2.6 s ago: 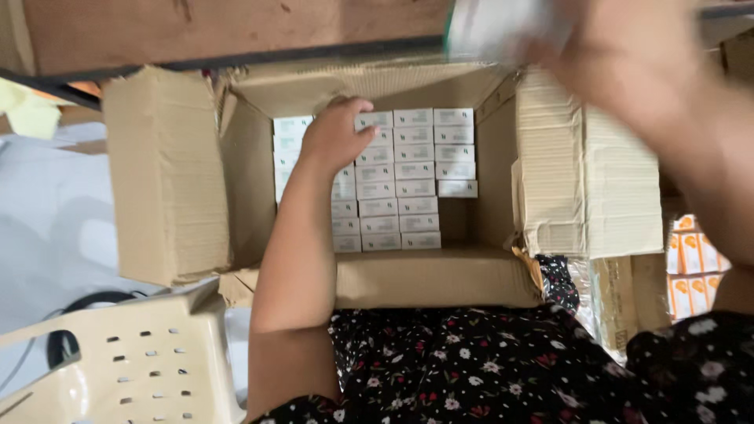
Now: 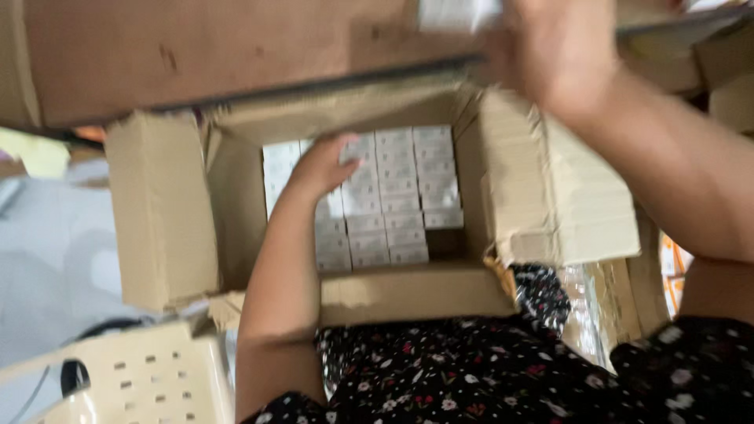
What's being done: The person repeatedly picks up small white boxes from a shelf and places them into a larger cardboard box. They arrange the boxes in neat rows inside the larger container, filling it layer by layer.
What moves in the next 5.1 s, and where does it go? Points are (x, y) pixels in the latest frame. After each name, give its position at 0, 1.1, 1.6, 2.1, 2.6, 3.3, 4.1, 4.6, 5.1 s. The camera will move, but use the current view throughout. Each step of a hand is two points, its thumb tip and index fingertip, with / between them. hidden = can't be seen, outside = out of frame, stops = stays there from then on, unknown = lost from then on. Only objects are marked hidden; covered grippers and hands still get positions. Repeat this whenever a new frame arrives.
small white and green medicine box: (459, 12) hidden (448, 256) (464, 246) (461, 236) hidden hidden (467, 236) (467, 236)
small white and green medicine box: hidden hidden hidden hidden hidden hidden hidden (475, 163) (451, 241)
left hand: (359, 164)/(355, 140) (362, 185)/(355, 166) (419, 234)/(419, 225) (450, 256)/(448, 255) (450, 250)/(449, 235) unknown
right hand: (504, 35)/(508, 21) (433, 261)/(433, 244) (457, 155)/(480, 101) (455, 151)/(466, 118) (449, 151)/(470, 110) (476, 141)/(493, 101) (473, 130)/(492, 93) (482, 128)/(505, 88) (494, 132)/(507, 99)

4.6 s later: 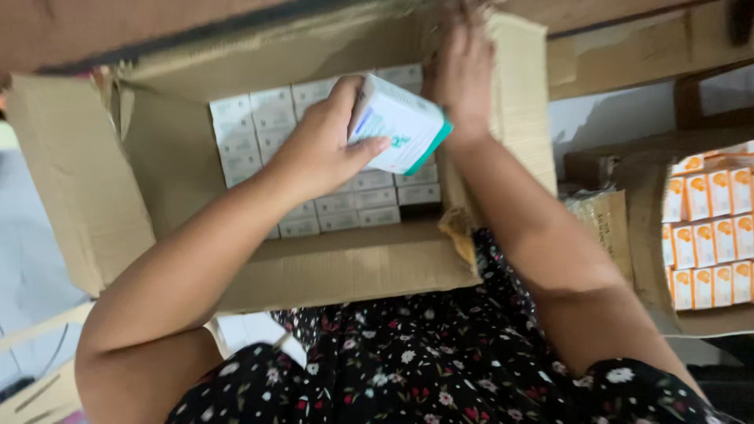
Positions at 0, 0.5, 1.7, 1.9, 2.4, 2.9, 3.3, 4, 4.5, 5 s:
small white and green medicine box: (398, 125) (401, 199) (419, 197) (416, 204) (422, 216) (414, 207) stops
left hand: (387, 134)/(371, 78) (393, 203)/(396, 163) (409, 212)/(431, 177) (402, 219)/(428, 187) (417, 223)/(439, 198) (429, 219)/(436, 181) (425, 217)/(432, 162) (384, 164)/(397, 126) (200, 86)/(192, 61) (98, 53)/(88, 35)
right hand: (430, 64)/(455, 8) (441, 71)/(453, 27) (437, 60)/(447, 35) (442, 61)/(449, 33) (444, 64)/(454, 31) (438, 70)/(457, 27) (421, 75)/(458, 11) (418, 79)/(456, 4) (412, 52)/outside outside

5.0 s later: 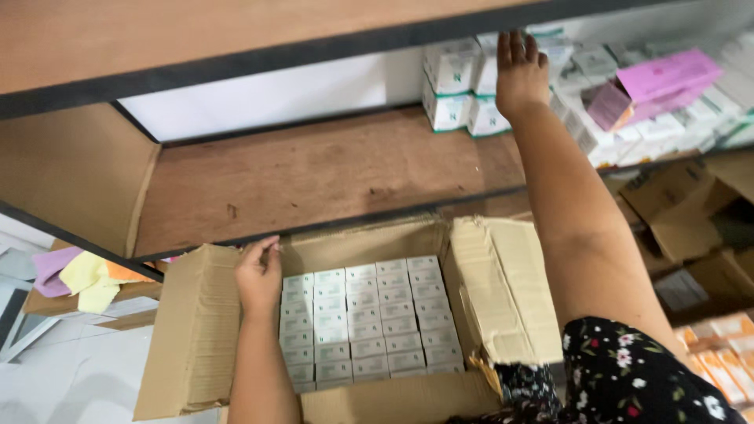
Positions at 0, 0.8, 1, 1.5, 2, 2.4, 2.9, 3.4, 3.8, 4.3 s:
small white and green medicine box: (533, 49) (511, 90) (418, 174) (291, 286) (278, 284) (280, 274) stops
small white and green medicine box: (488, 115) (488, 115) (488, 115) (488, 115) (488, 115) (488, 115) (497, 116) (384, 180) (285, 289) (276, 291)
left hand: (277, 248)/(277, 239) (252, 252)/(251, 248) (229, 264)/(221, 262) (224, 269)/(213, 267) (233, 262)/(220, 260) (244, 259)/(230, 254) (244, 259)/(231, 254) (240, 259)/(227, 255) (233, 260)/(221, 257) (240, 257)/(227, 252)
right hand: (512, 82)/(508, 35) (511, 101)/(519, 62) (426, 183)/(423, 151) (300, 292)/(284, 282) (282, 298)/(273, 282) (399, 165)/(393, 156) (511, 120)/(509, 91) (401, 198)/(403, 171) (290, 300)/(284, 283) (278, 311)/(273, 282)

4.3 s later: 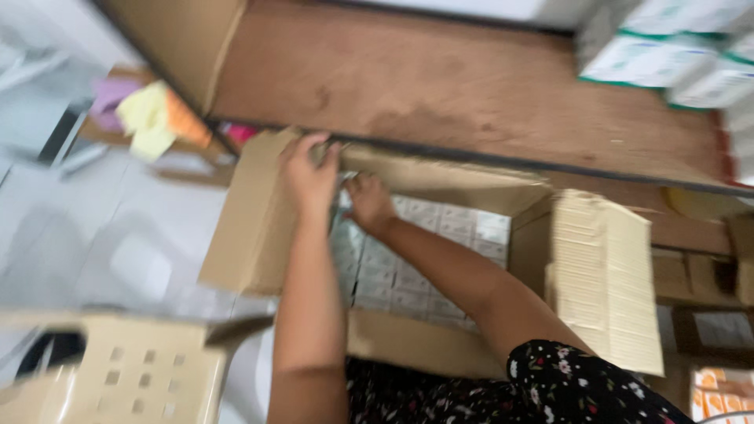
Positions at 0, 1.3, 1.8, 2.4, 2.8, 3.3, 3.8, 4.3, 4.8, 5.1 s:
small white and green medicine box: hidden hidden (753, 28) (394, 205) (381, 190) (390, 174) stops
small white and green medicine box: outside outside outside outside outside outside outside outside (421, 177) (342, 210)
left hand: (335, 147)/(324, 138) (341, 149)/(338, 143) (348, 139)/(342, 134) (337, 142)/(332, 138) (340, 146)/(334, 141) (373, 160)/(371, 153) (376, 187)/(371, 169) (372, 182)/(366, 160) (327, 139)/(319, 133) (325, 139)/(317, 135)
right hand: (345, 215)/(349, 184) outside (711, 43)/outside (387, 220)/(400, 190) (392, 204)/(398, 184) (408, 196)/(411, 180) (654, 31)/outside (665, 9)/outside (433, 180)/(430, 147) (350, 224)/(348, 201)

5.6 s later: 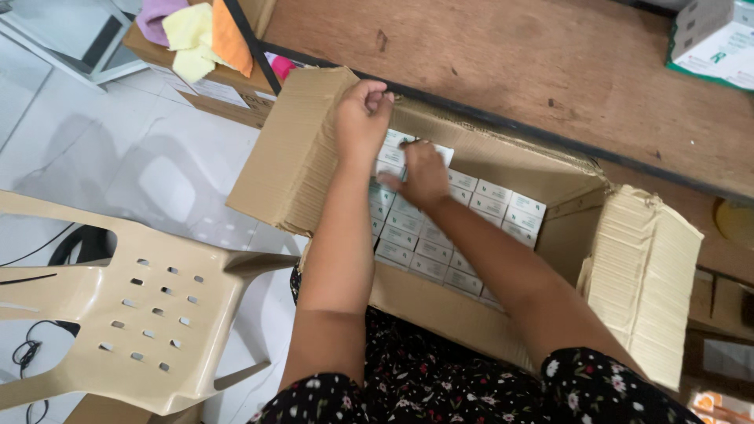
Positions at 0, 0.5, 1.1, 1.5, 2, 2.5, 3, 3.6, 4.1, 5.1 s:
small white and green medicine box: (441, 154) (429, 174) (381, 191) (388, 184) (407, 175) (375, 175) stops
small white and green medicine box: outside outside outside outside outside outside outside (601, 166) (364, 210) (377, 190)
left hand: (390, 95)/(384, 88) (393, 98)/(386, 91) (390, 101)/(383, 93) (396, 110)/(391, 102) (407, 165)/(397, 133) (397, 208)/(384, 153) (393, 209)/(389, 154) (367, 179)/(364, 153) (358, 180)/(362, 173) (374, 207)/(367, 203)
right hand: (392, 178)/(408, 150) (443, 189)/(448, 167) (378, 209)/(388, 178) (388, 208)/(393, 184) (424, 202)/(436, 176) outside outside (611, 169)/(603, 138) (368, 227)/(370, 197) outside

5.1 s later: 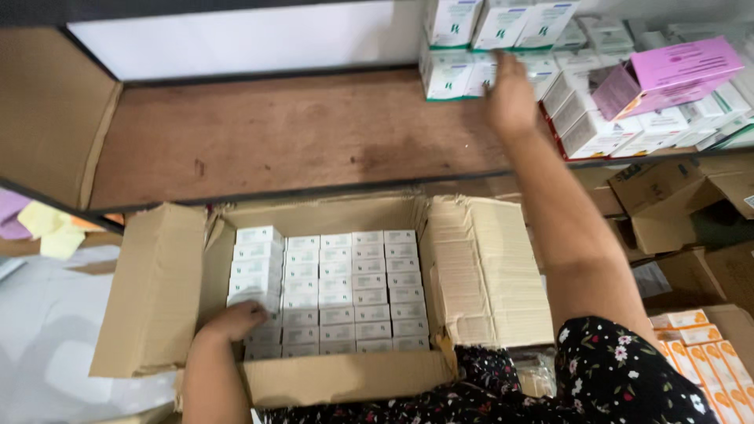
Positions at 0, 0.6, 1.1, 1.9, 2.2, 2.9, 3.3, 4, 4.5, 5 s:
small white and green medicine box: (540, 75) (513, 84) (356, 198) (267, 300) (246, 324) stops
small white and green medicine box: (501, 24) (501, 24) hidden hidden hidden (485, 21) (480, 40) (239, 345) (230, 350) (228, 344)
left hand: (267, 315)/(263, 313) (264, 319)/(264, 319) (236, 297)/(234, 299) (199, 295)/(197, 295) (205, 285)/(204, 281) (229, 272)/(227, 270) (223, 269)/(223, 265) (198, 289)/(197, 286) (201, 289)/(199, 286) (200, 281)/(198, 278)
right hand: (484, 89)/(493, 52) (515, 100)/(523, 70) (384, 190)/(391, 158) (235, 354)/(232, 318) (272, 278)/(271, 265) (492, 41)/outside (482, 56)/(507, 15) (264, 352)/(250, 336) (236, 367)/(236, 345) (354, 178)/(348, 165)

